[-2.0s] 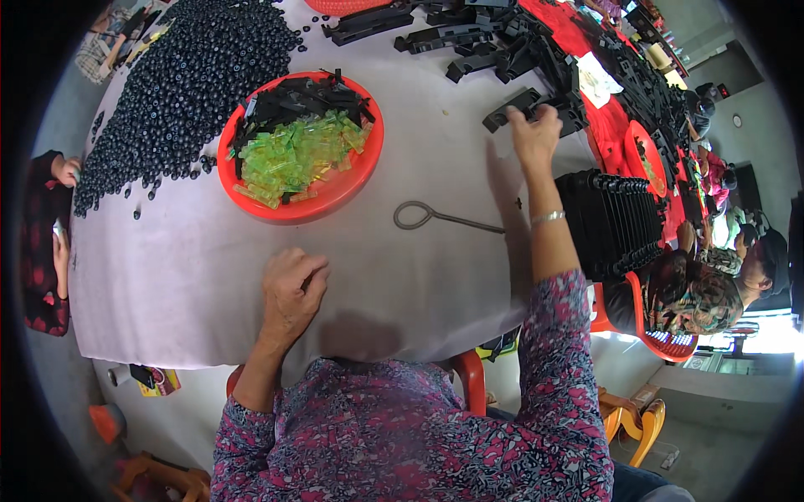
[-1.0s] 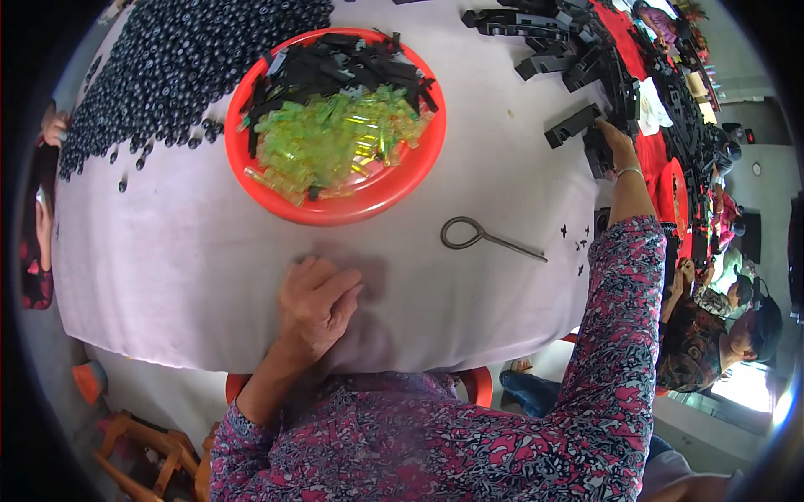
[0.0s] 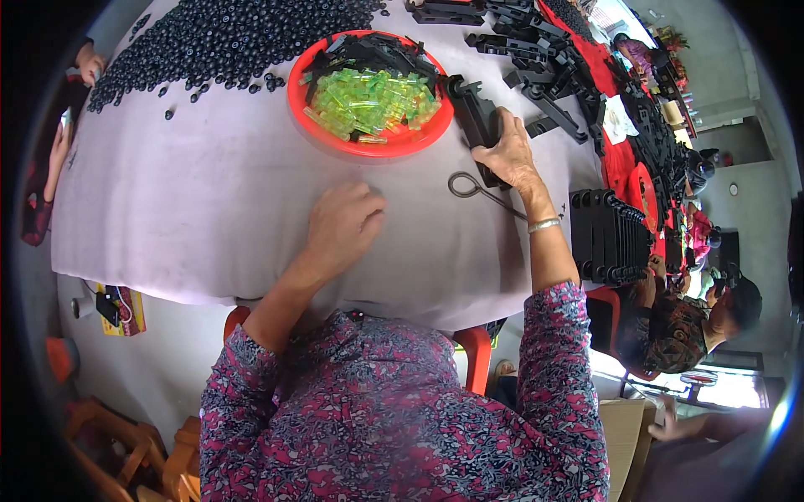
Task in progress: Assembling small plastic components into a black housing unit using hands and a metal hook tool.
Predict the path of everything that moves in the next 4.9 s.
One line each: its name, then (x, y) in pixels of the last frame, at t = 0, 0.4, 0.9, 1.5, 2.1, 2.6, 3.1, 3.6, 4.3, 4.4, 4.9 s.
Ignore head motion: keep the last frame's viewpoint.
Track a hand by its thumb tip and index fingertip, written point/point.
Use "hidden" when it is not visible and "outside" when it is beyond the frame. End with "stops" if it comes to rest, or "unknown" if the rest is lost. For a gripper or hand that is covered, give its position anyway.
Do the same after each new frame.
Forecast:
black plastic housing: (485, 125) (479, 116) (383, 208) (391, 228) (392, 229) (393, 234) stops
black plastic housing: (472, 136) (491, 132) stops
small green translucent vial: hidden hidden hidden hidden hidden hidden hidden hidden hidden (376, 132) (403, 226)
left hand: (379, 217)/(379, 206) (378, 215)/(378, 205) (369, 217)/(334, 154) (351, 240)/(354, 214) (354, 241)/(355, 216) (360, 248)/(356, 219) stops
right hand: (479, 148)/(504, 112) (473, 145)/(489, 125) (422, 226)/(420, 199) (419, 246)/(426, 216) (420, 244)/(425, 218) (418, 254)/(426, 226) (454, 193)/(455, 180) (433, 140)/(430, 137) (384, 135)/(393, 131) (382, 135)/(392, 135) (419, 226)/(420, 221)

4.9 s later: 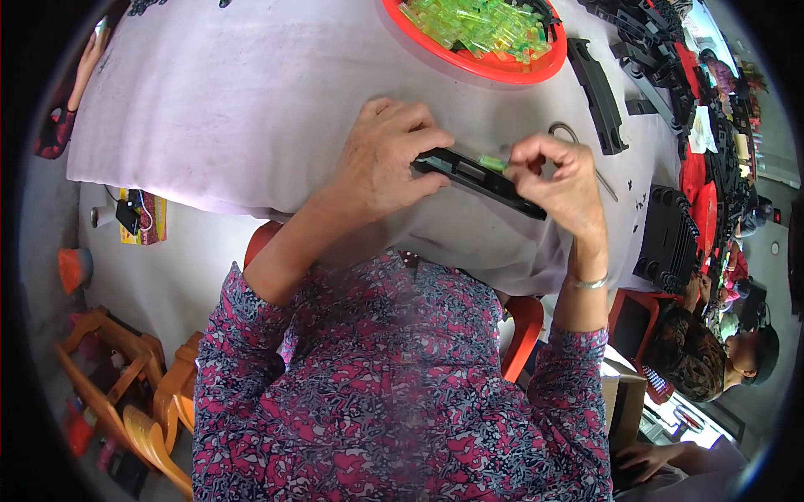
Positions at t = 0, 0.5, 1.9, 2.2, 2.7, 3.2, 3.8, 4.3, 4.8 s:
black plastic housing: (479, 177) (472, 174) (460, 172) (471, 175) (491, 182) (493, 184) (498, 186) (493, 187) (482, 180)
metal hook tool with loop handle: (588, 162) (588, 162) (588, 162) (588, 162) (580, 152) (589, 156) (604, 177) (585, 194) (575, 191)
small green translucent vial: (492, 163) (471, 167) hidden (473, 171) (481, 175) (484, 178) hidden hidden (475, 178)
left hand: (436, 177)/(445, 143) (435, 179)/(446, 144) (442, 186)/(447, 151) (441, 185)/(448, 148) (461, 194)/(477, 161) (465, 194)/(478, 165) (464, 195)/(484, 166) (467, 194)/(485, 165) (468, 190)/(477, 152)
right hand: (511, 168)/(514, 162) (492, 179)/(497, 171) (479, 171)/(484, 166) (492, 159)/(494, 153) (564, 155)/(577, 131) (575, 148)/(574, 153) (640, 137)/(600, 180) (618, 149)/(582, 195) (607, 134)/(572, 180)

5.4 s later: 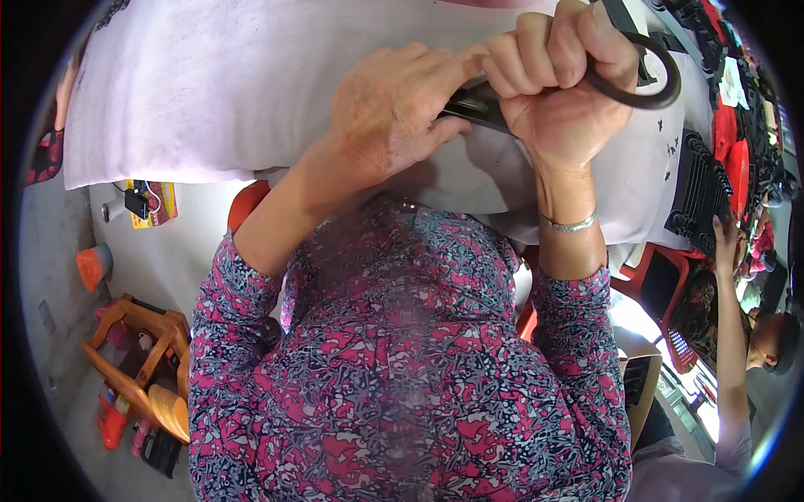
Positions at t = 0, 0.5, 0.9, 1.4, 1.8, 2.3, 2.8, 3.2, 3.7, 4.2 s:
metal hook tool with loop handle: (568, 73) (581, 84) (574, 79) stops
small flat black plastic strip: hidden hidden hidden hidden outside outside (461, 69) (466, 67) (490, 100) (485, 107)
left hand: (467, 125)/(468, 76) (437, 124)/(449, 66) (432, 118)/(451, 87) (436, 121)/(454, 89) (439, 122)/(457, 90) (434, 131)/(453, 96) (436, 80)/(447, 56) (436, 88)/(444, 69) (469, 111)/(474, 93) (443, 122)/(453, 79)
right hand: (599, 15)/(576, 73) (561, 61)/(562, 68) (557, 25)/(558, 12) outside outside outside (492, 82)/(481, 64) (486, 71)/(490, 46) (510, 96)/(516, 87) (511, 103)/(517, 106)

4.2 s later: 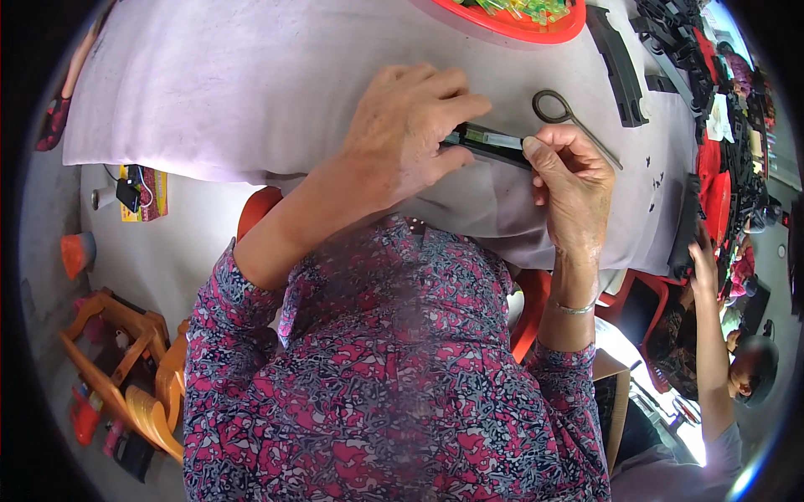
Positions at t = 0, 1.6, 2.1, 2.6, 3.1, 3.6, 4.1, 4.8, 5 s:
black plastic housing: (487, 146) (485, 143) (475, 136) (473, 135) (467, 141) (468, 133) (501, 143) (491, 140) (490, 138)
metal hook tool with loop handle: (579, 124) (579, 124) (579, 124) (579, 124) (579, 124) (579, 124) (579, 126) (631, 120) (638, 103)
small flat black plastic strip: (501, 141) (482, 138) (469, 136) (467, 138) (462, 144) (463, 134) (496, 145) (490, 140) (490, 138)
left hand: (463, 150)/(479, 112) (435, 158)/(463, 141) (433, 158)/(463, 139) (430, 162)/(454, 143) (426, 166)/(451, 146) (428, 155)/(449, 138) (480, 158)/(494, 135) (469, 155)/(488, 141) (465, 156)/(485, 141)
right hand: (524, 139)/(530, 142) (507, 140)/(515, 139) (478, 165)/(478, 142) (481, 167)/(478, 149) (484, 173)/(479, 157) (478, 168)/(481, 152) (571, 122)/(579, 103) (630, 109)/(622, 91) (665, 81)/(629, 88)

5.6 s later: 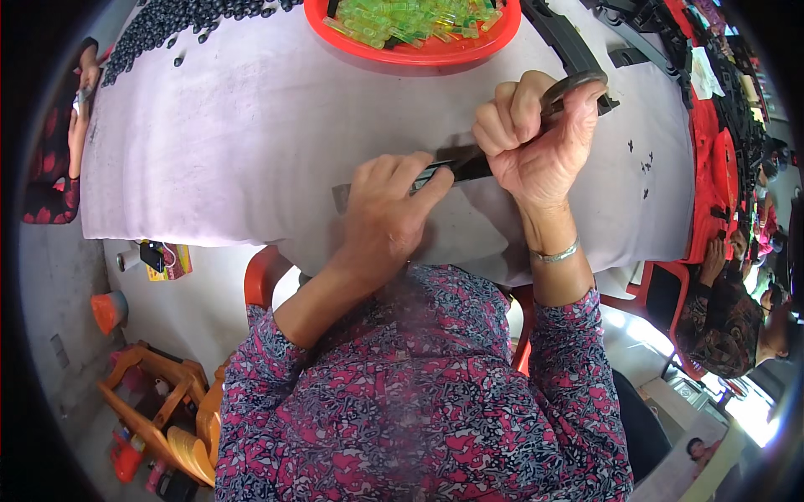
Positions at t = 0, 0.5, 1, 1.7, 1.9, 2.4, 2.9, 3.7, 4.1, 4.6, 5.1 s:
black plastic housing: (440, 169) (432, 174) (430, 172) (428, 175) (427, 181) (426, 180) (426, 182) (431, 177) (431, 171) (422, 177) (421, 180)
metal hook tool with loop handle: (528, 125) (488, 132) (504, 114) (503, 126) (492, 135) (518, 127) (525, 129) (555, 121) (579, 116) (551, 137) (544, 135)
small flat black plastic strip: hidden hidden hidden hidden hidden hidden hidden (435, 176) (428, 173) (420, 178) (417, 182)
left hand: (428, 193)/(445, 174) (422, 198)/(445, 176) (426, 193)/(444, 172) (428, 197)/(443, 175) (429, 200)/(443, 175) (428, 195)/(444, 172) (424, 197)/(448, 173) (425, 192)/(440, 177) (425, 189)/(442, 169) (404, 198)/(407, 161) (408, 200)/(409, 167)
right hand: (592, 81)/(534, 131) (512, 95)/(479, 123) (542, 62)/(502, 126) (521, 79)/(505, 143) (483, 107)/(464, 139) (553, 79)/(527, 137) (556, 77)/(526, 146) (603, 84)/(572, 130) (596, 53)/(582, 106) (535, 120)/(549, 109) (444, 213)/(470, 157)

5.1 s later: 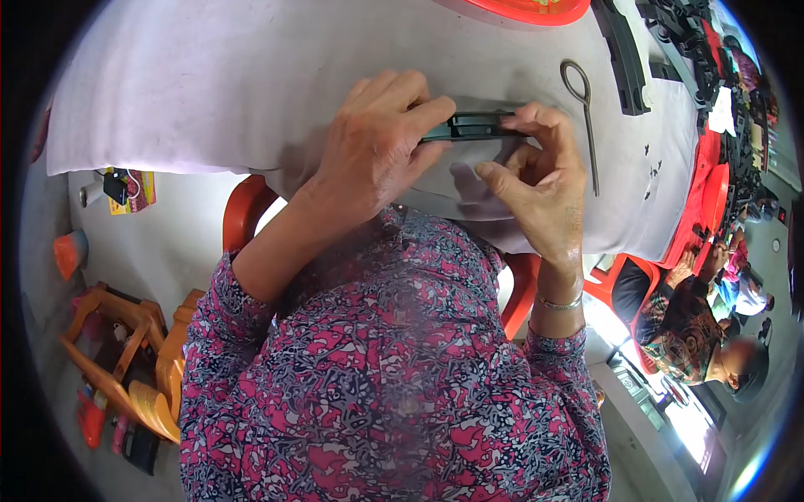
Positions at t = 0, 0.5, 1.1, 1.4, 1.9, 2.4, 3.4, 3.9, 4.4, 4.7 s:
black plastic housing: (457, 127) (459, 126) (460, 125) (451, 129) (438, 126) (436, 124) (438, 134) (444, 121) (133, 52) (131, 52)
black plastic housing: (624, 56) (624, 56) (624, 56) (624, 56) (624, 56) (624, 56) (624, 56) (624, 56) (624, 56) (616, 36)
left hand: (435, 144)/(448, 110) (441, 143)/(453, 109) (445, 143)/(457, 105) (436, 145)/(455, 109) (428, 141)/(454, 110) (437, 138)/(456, 115) (437, 146)/(450, 119) (404, 129)/(415, 95) (134, 78)/(114, 83) (128, 85)/(107, 88)
right hand: (476, 167)/(515, 117) (478, 169)/(528, 105) (487, 169)/(529, 105) (488, 170)/(487, 129) (453, 159)/(460, 139) (453, 159)/(459, 138) (455, 160)/(459, 141) (476, 165)/(487, 118) (629, 75)/(652, 75) (604, 62)/(637, 60)

